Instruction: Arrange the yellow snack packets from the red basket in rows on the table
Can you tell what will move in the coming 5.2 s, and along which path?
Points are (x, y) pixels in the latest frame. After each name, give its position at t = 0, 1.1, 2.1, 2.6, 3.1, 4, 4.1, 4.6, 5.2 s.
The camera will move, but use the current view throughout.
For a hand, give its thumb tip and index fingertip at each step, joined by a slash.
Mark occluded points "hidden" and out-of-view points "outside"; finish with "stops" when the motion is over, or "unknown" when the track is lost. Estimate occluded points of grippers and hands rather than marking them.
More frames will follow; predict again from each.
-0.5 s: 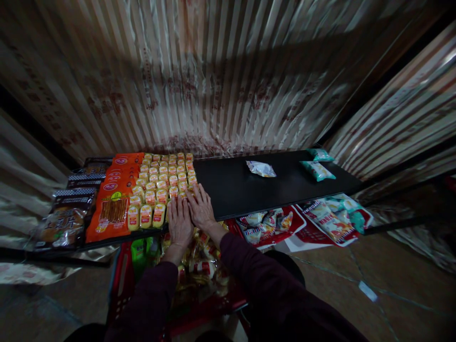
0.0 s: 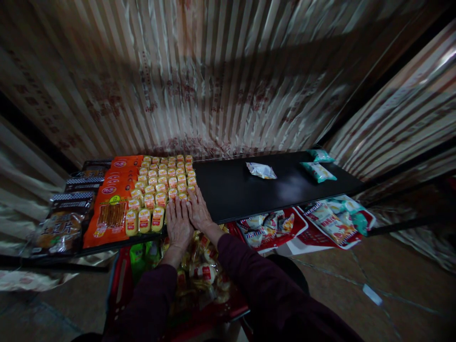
left hand: (186, 215)/(184, 200) (186, 216)/(183, 199) (189, 209)/(183, 195) (192, 208)/(186, 194) (192, 205)/(185, 192) (190, 203)/(185, 190) (190, 203)/(185, 190) (189, 203)/(184, 190) (187, 206)/(184, 193)
right hand: (189, 203)/(189, 191) (187, 197)/(195, 183) (184, 190)/(195, 175) (183, 186)/(193, 171) (183, 183)/(194, 171) (184, 181)/(193, 171) (184, 181)/(193, 170) (186, 184)/(197, 173) (194, 195)/(199, 185)

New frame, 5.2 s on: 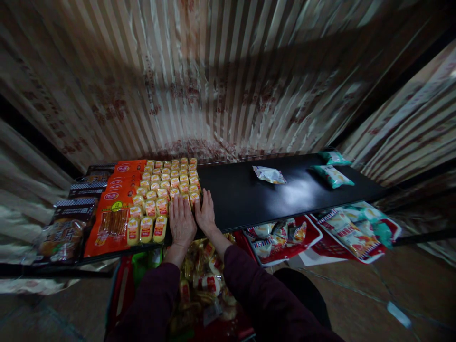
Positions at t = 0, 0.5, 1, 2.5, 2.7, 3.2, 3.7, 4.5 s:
left hand: (190, 213)/(187, 200) (195, 226)/(196, 209) (194, 244)/(187, 226) (188, 236)/(183, 220) (187, 236)/(184, 219) (189, 236)/(185, 219) (184, 237)/(181, 220) (178, 250)/(185, 233)
right hand: (198, 201)/(203, 191) (200, 206)/(204, 194) (192, 226)/(188, 213) (178, 225)/(174, 217) (178, 223)/(173, 217) (181, 224)/(175, 217) (187, 226)/(181, 220) (186, 231)/(179, 226)

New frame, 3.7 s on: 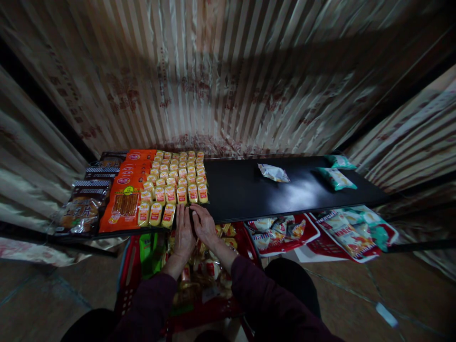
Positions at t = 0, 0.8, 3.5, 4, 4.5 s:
yellow snack packet with red label: hidden hidden (194, 246) (196, 263) (199, 266)
left hand: (190, 222)/(188, 207) (184, 234)/(192, 219) (190, 257)/(189, 247) (191, 263)/(192, 265) (192, 256)/(193, 265)
right hand: (194, 213)/(188, 207) (193, 217)/(187, 212) (199, 248)/(198, 244) (203, 256)/(202, 256) (208, 262)/(207, 262)

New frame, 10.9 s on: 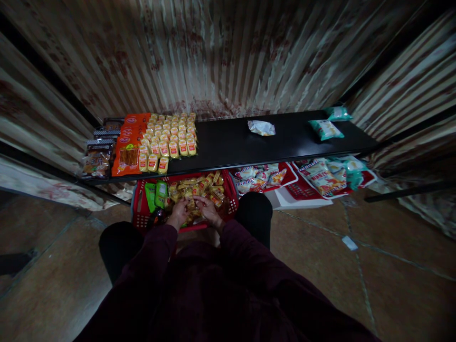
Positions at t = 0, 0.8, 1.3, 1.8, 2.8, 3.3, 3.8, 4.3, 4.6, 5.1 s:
yellow snack packet with red label: (191, 203) (192, 200) (194, 199) (193, 200) (192, 189) (185, 169) (179, 159) (178, 157) stops
left hand: (190, 201)/(188, 197) (192, 201)/(189, 196) (193, 203)/(190, 196) (194, 203)/(190, 197) (188, 195)/(189, 187) (182, 179)/(183, 173) (175, 167)/(176, 159) (177, 166)/(176, 158) (178, 164)/(176, 157) (178, 162)/(177, 157)

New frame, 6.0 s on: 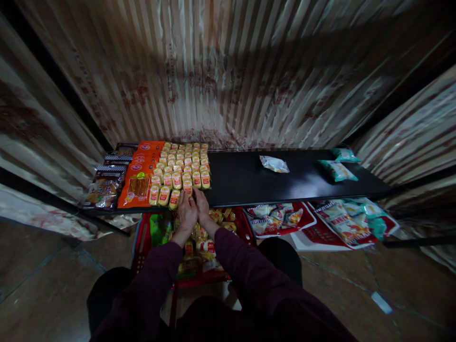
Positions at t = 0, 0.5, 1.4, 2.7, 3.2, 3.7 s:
left hand: (190, 199)/(189, 191) (190, 199)/(188, 191) (191, 203)/(190, 194) (202, 256)/(205, 257) (196, 252)/(198, 252) (194, 252)/(195, 251)
right hand: (192, 199)/(192, 187) (192, 199)/(191, 188) (195, 201)/(194, 191) (205, 258)/(203, 254) (202, 253)/(202, 251) (208, 250)/(205, 249)

